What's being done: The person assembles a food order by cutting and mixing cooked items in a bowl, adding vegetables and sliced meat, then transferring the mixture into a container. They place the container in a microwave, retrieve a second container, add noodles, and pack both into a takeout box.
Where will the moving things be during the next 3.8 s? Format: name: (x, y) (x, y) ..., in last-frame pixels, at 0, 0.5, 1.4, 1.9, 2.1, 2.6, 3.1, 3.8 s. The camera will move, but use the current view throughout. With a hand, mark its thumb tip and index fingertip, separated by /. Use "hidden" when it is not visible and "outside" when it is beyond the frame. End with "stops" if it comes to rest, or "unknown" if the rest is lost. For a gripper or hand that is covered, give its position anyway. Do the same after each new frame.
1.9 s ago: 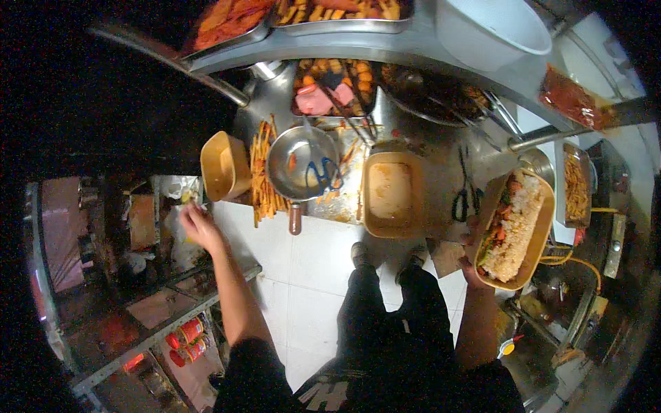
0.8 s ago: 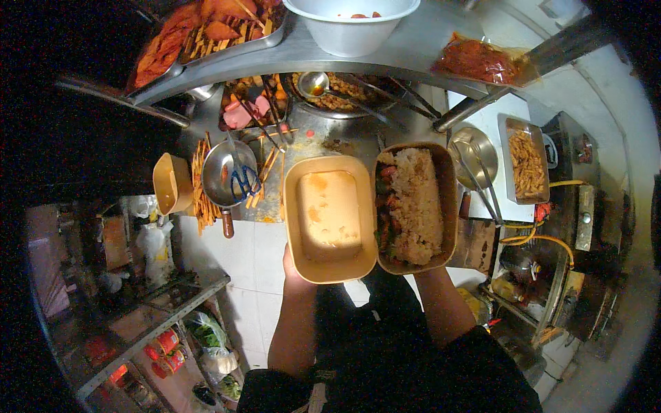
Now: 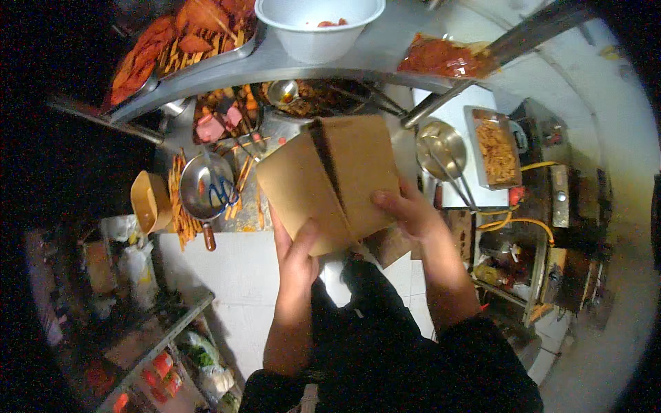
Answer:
kraft paper food container: (358, 173) (223, 208) (319, 168) (288, 203) (279, 206) (265, 175) (260, 172) (260, 172)
kraft paper food container: (303, 196) (313, 163) (275, 205) (214, 242) (218, 250) (205, 260) (178, 265) (219, 259)
metal tongs: (449, 170) (449, 170) (449, 170) (449, 170) (449, 170) (449, 170) (449, 170) (420, 153)
left hand: (312, 220)/(287, 182) (268, 196)/(308, 146) (230, 233)/(248, 194) (192, 255)/(207, 226) (192, 262)/(212, 227) (181, 274)/(197, 237) (164, 276)/(178, 237) (213, 259)/(237, 226)
right hand: (374, 199)/(367, 168) (317, 237)/(371, 75) (476, 154)/(415, 130) (382, 182)/(346, 180) (358, 188)/(328, 187) (323, 177)/(303, 182) (388, 264)/(391, 252) (428, 192)/(441, 181)

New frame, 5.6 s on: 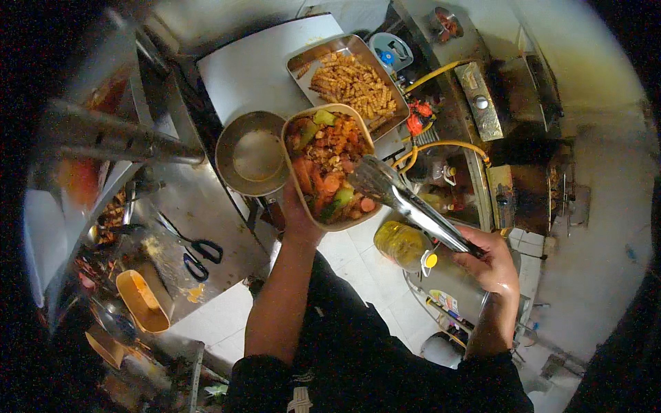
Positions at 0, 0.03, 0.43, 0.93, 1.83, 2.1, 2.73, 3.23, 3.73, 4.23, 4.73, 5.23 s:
kraft paper food container: (333, 167) (332, 167) (321, 172) (322, 182) (284, 206) (288, 190) (251, 56) (234, 65) (407, 246) hidden hidden hidden
metal tongs: (415, 206) (418, 204) (430, 224) (444, 217) (372, 111) (372, 117) (372, 117) (372, 117) (372, 117) hidden hidden hidden
left hand: (285, 171)/(316, 154) (286, 172)/(318, 153) (278, 174)/(319, 143) (282, 175)/(324, 147) (241, 201)/(283, 172) (253, 194)/(293, 173) (238, 255)/(253, 235) (242, 317)/(239, 295) (302, 348)/(307, 317) (406, 340)/(402, 336) (481, 355)/(485, 349) (516, 322)/(518, 318)
right hand: (461, 264)/(457, 236) (462, 262)/(460, 234) (476, 270)/(477, 239) (479, 265)/(481, 237) (380, 142)/(398, 128) (340, 231)/(321, 210) (285, 85)/(278, 90) (263, 74)/(255, 82) (495, 274)/(489, 257) (450, 352)/(446, 348) (468, 373)/(468, 368) (509, 340)/(511, 332)

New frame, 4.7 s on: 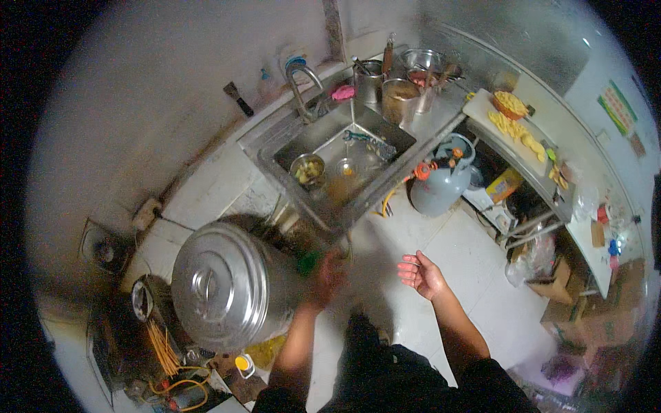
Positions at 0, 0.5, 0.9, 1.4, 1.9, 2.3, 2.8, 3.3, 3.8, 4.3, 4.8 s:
left hand: (344, 275)/(336, 254) (314, 117)/(310, 112) (331, 126)/(321, 130) (325, 120)/(323, 125) (332, 139)/(324, 146) (327, 131)/(329, 133) (319, 136)/(315, 137) (288, 131)/(284, 125) (399, 153)/(399, 154) (506, 249)/(499, 250) (580, 263)/(574, 267)
right hand: (421, 252)/(405, 259) (355, 113)/(335, 122) (323, 111)/(315, 118) (334, 141)/(327, 145) (327, 132)/(327, 145) (327, 127)/(324, 136) (321, 104)/(318, 97) (357, 115)/(339, 107) (497, 201)/(499, 193) (529, 345)/(527, 348) (545, 347)/(541, 349)

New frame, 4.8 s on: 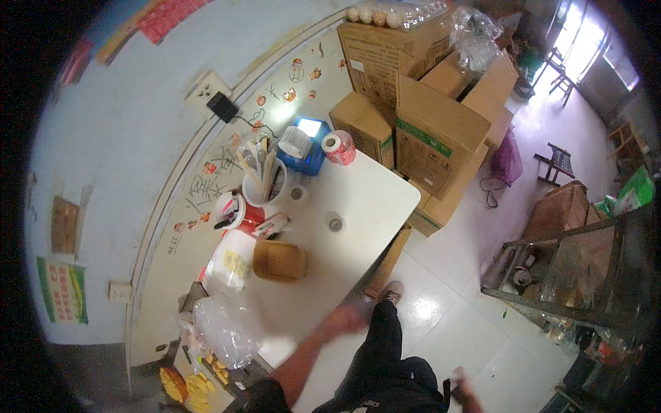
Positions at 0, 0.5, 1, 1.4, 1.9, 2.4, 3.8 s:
white paper receipt: (294, 141) (280, 126) (538, 386) outside hidden hidden hidden
left hand: (350, 307)/(357, 311) (294, 146)/(293, 155) (531, 396)/(538, 389) unknown
right hand: (462, 375)/(464, 365) (488, 317)/(490, 309) outside/(534, 411) outside unknown

